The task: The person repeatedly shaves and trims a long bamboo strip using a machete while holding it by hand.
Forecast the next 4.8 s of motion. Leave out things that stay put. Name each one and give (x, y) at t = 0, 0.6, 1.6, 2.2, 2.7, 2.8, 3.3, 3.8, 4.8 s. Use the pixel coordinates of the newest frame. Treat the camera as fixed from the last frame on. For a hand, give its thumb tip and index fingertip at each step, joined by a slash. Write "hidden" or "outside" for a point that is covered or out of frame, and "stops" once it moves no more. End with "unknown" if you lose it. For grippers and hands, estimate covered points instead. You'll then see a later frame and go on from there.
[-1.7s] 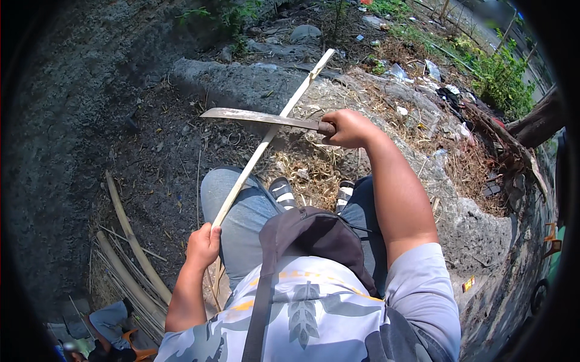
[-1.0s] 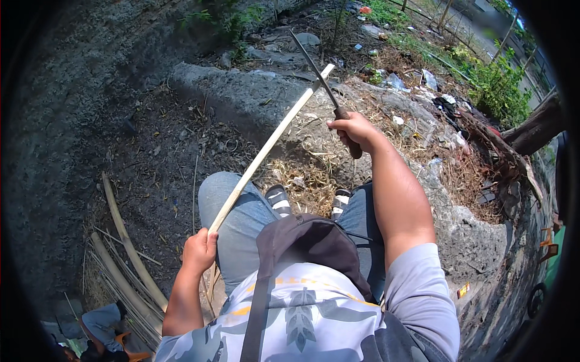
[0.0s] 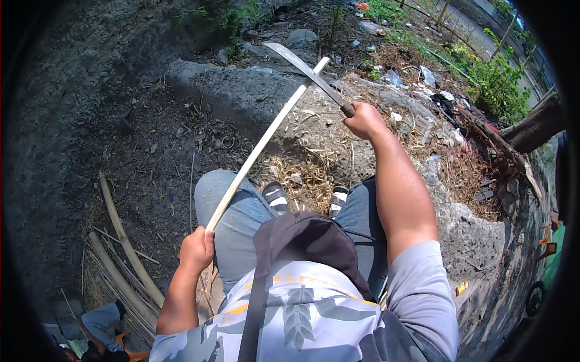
machete with wooden handle: (316, 79) (260, 127) (262, 116) (316, 82) (264, 127) (315, 66) (351, 61) (257, 130) (256, 138)
long pale bamboo strip: (256, 151) (256, 147) (257, 143) (258, 150) (256, 140) (252, 141) (251, 133) (241, 139) (255, 146)
right hand: (348, 119)/(348, 115) (320, 139)/(317, 134) (321, 138)/(318, 132) (346, 123)/(346, 117) (328, 133)/(327, 128) (354, 110)/(355, 107) (356, 110)/(360, 107) (316, 129)/(318, 125) (318, 145)/(311, 139)

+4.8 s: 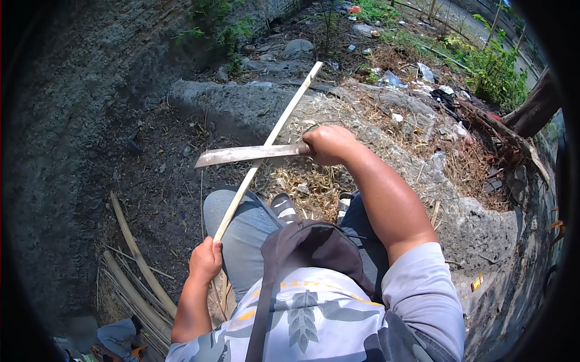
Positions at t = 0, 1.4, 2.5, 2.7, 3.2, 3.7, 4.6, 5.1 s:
machete with wooden handle: (259, 152) (258, 168) (276, 122) (254, 159) (261, 129) (285, 110) (249, 155) (265, 128)
long pale bamboo strip: (259, 160) (252, 158) (251, 168) (249, 162) (249, 165) (253, 173) (249, 168) (253, 171)
right hand: (320, 154)/(313, 149) (316, 159)/(312, 153) (328, 143)/(325, 137) (316, 160)/(313, 154) (317, 149)/(312, 142) (326, 139)/(327, 136) (309, 161)/(305, 156) (318, 148)/(316, 141)

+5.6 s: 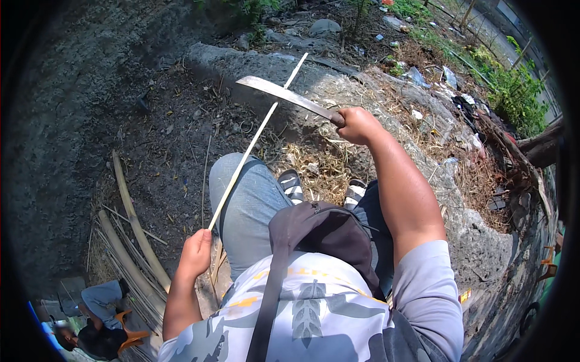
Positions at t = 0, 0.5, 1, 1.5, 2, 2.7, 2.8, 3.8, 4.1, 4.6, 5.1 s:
machete with wooden handle: (295, 98) (292, 101) (256, 133) (254, 153) (264, 121) (311, 93) (306, 91) (307, 74) (273, 103) (318, 73) (305, 70)
long pale bamboo strip: (248, 150) (253, 148) (254, 152) (249, 159) (251, 158) (257, 160) (256, 160) (260, 148) (259, 140) (264, 147) (260, 140)
left hand: (209, 230)/(208, 242) (211, 228)/(208, 238) (206, 241)/(203, 253) (204, 239)/(200, 249) (202, 235)/(198, 245) (205, 230)/(199, 242) (206, 231)/(200, 243) (215, 229)/(210, 239) (217, 231)/(212, 240) (217, 225)/(210, 235) (220, 225)/(214, 235)
right hand: (340, 131)/(340, 123) (331, 140)/(337, 132) (323, 146)/(320, 138) (314, 151)/(315, 145) (323, 140)/(319, 135) (349, 126)/(352, 122) (347, 125)/(349, 121) (358, 112)/(359, 106) (341, 122)/(343, 117) (363, 115)/(362, 109) (357, 107)/(359, 102)

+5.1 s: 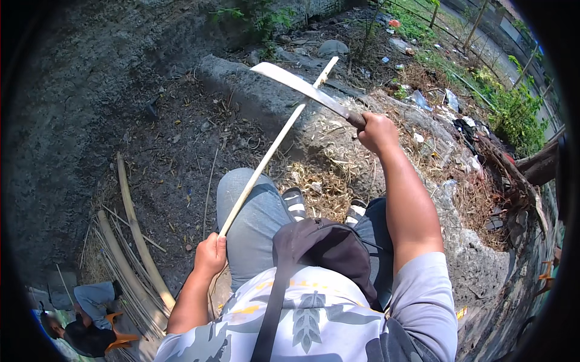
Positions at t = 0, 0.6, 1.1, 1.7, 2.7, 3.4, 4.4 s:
machete with wooden handle: (314, 92) (270, 161) (339, 87) (323, 86) (350, 88) (350, 89) (359, 99)
long pale bamboo strip: (267, 157) (270, 153) (275, 157) (271, 151) (275, 146) (282, 156) (285, 167)
left hand: (224, 237)/(217, 246) (224, 234)/(217, 244) (225, 232)/(217, 241) (226, 232)/(219, 240) (229, 226)/(219, 236) (230, 224)/(218, 232) (232, 223)/(221, 230)
right hand: (361, 130)/(363, 125) (328, 158)/(329, 154) (373, 134)/(372, 128) (359, 136)/(359, 131) (357, 137)/(362, 136) (377, 134)/(378, 130) (380, 140)/(383, 134)

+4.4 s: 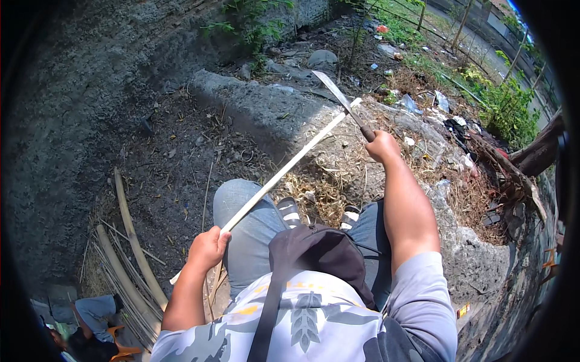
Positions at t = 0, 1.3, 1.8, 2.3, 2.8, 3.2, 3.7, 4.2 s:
machete with wooden handle: (347, 106) (276, 129) (316, 113) (291, 123) (325, 116) (319, 108) (305, 120) (347, 115)
long pale bamboo strip: (277, 176) (247, 151) (259, 188) (254, 182) (261, 193) (259, 189) (262, 188) (271, 186)
left hand: (229, 234)/(218, 240) (208, 234)/(207, 247) (214, 261)/(211, 273) (208, 259)/(206, 272) (209, 260)/(202, 271) (210, 263)/(204, 274) (212, 260)/(205, 269) (214, 259)/(206, 268)
right hand: (370, 145)/(373, 139) (334, 150)/(335, 142) (349, 150)/(349, 144) (332, 158)/(331, 150) (354, 148)/(354, 144) (346, 150)/(348, 145) (354, 148)/(352, 144) (349, 148)/(356, 148)

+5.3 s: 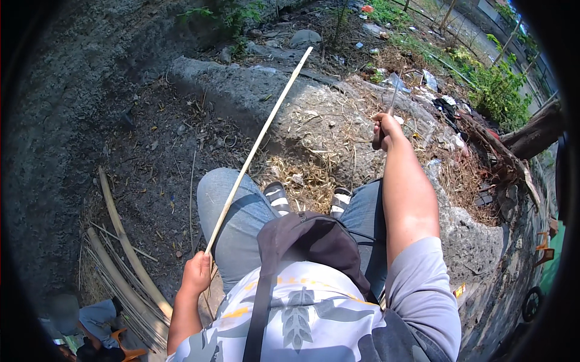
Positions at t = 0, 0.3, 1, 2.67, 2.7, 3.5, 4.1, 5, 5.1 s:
machete with wooden handle: (390, 110) (381, 102) (370, 90) (259, 97) (253, 102) (251, 138) (285, 107) (246, 150) (259, 126)
long pale bamboo strip: (248, 160) (250, 162) (245, 164) (245, 141) (245, 142) (255, 142) (256, 148) (253, 139) (254, 140)
left hand: (208, 254)/(205, 265) (209, 255)/(204, 266) (210, 255)/(212, 266) (210, 223)/(208, 232) (210, 222)/(208, 231) (214, 215)/(209, 226) stops
right hand: (373, 116)/(373, 119) (366, 113)/(366, 116) (360, 118)/(365, 121) (316, 145)/(323, 135) (313, 148)/(320, 138) (314, 167)/(313, 158) (333, 140)/(333, 132) (315, 154)/(309, 150) (322, 145)/(318, 140)

